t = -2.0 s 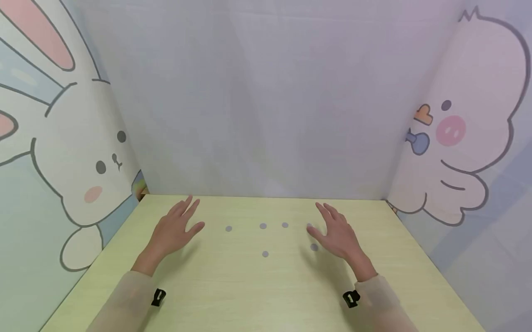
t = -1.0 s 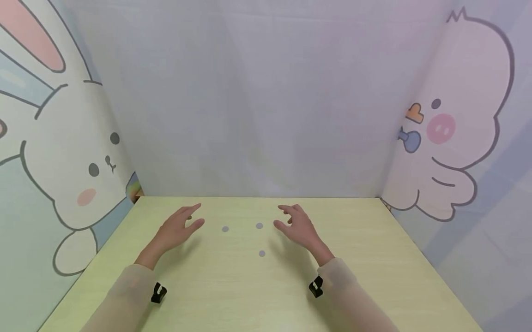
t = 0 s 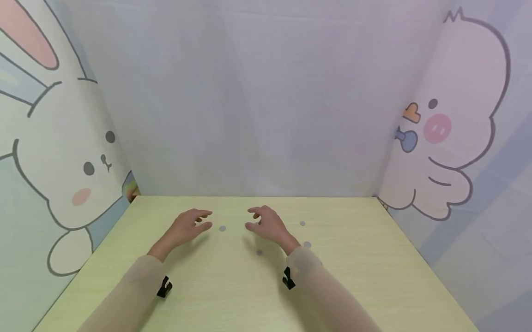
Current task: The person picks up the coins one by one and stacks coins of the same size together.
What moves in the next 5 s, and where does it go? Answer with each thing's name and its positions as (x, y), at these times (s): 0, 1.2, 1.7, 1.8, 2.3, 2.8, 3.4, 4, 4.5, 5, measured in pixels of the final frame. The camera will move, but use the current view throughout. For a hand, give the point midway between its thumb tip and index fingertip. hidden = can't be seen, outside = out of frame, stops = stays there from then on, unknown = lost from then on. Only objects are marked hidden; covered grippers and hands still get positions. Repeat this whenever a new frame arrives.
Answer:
small silver coin: (222, 228) (222, 228) (222, 228) (222, 228) (223, 228) (223, 231) (222, 234) (221, 239) (218, 244) (215, 250)
left hand: (208, 221) (213, 228) (215, 231) (216, 231) (217, 231) (219, 233) (218, 237) (216, 240) (214, 246) (210, 254)
right hand: (246, 220) (228, 230) (226, 231) (225, 232) (224, 232) (224, 234) (223, 237) (222, 242) (219, 247) (215, 254)

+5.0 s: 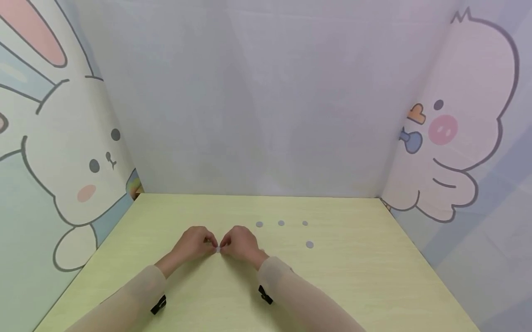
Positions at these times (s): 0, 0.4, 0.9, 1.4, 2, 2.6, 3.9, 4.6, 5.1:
small silver coin: (219, 249) (216, 253) (215, 257) (214, 260) (211, 264) stops
left hand: (214, 252) (211, 256) (210, 260) (209, 265) (206, 268) stops
right hand: (218, 253) (216, 256) (216, 260) (215, 264) (211, 268) (210, 269) (212, 268) (250, 236) (274, 221)

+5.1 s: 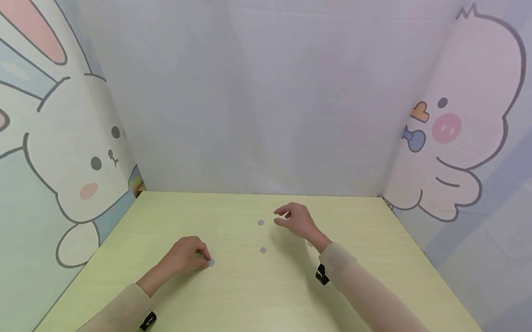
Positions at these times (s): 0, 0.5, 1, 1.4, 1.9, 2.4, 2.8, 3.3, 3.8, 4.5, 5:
right hand: (275, 220) (283, 217) (286, 220) (284, 222) (282, 223) (282, 223) (281, 224) (282, 225) (282, 226) (281, 227) (273, 229)

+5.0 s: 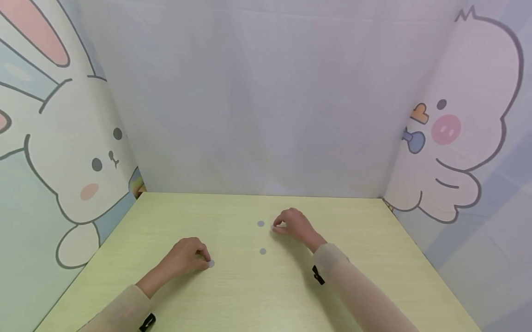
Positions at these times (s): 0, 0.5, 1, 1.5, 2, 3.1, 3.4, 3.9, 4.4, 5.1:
small silver coin: (274, 228) (266, 231) (257, 235) (251, 240) (242, 247) (226, 255) (221, 258) (214, 262) stops
right hand: (273, 230) (265, 234) (256, 239) (250, 244) (241, 249) (225, 259) (220, 262) (214, 266) stops

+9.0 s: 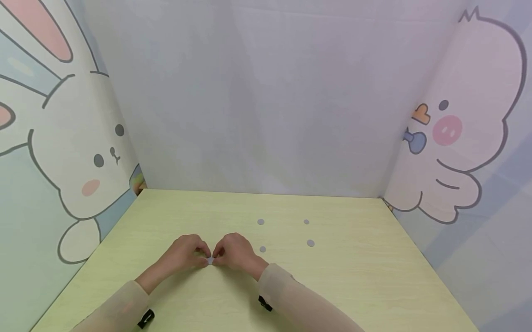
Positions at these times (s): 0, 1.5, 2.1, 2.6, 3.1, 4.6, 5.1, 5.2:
right hand: (211, 264) (211, 265) (211, 265) (212, 265) (219, 258) (262, 248) stops

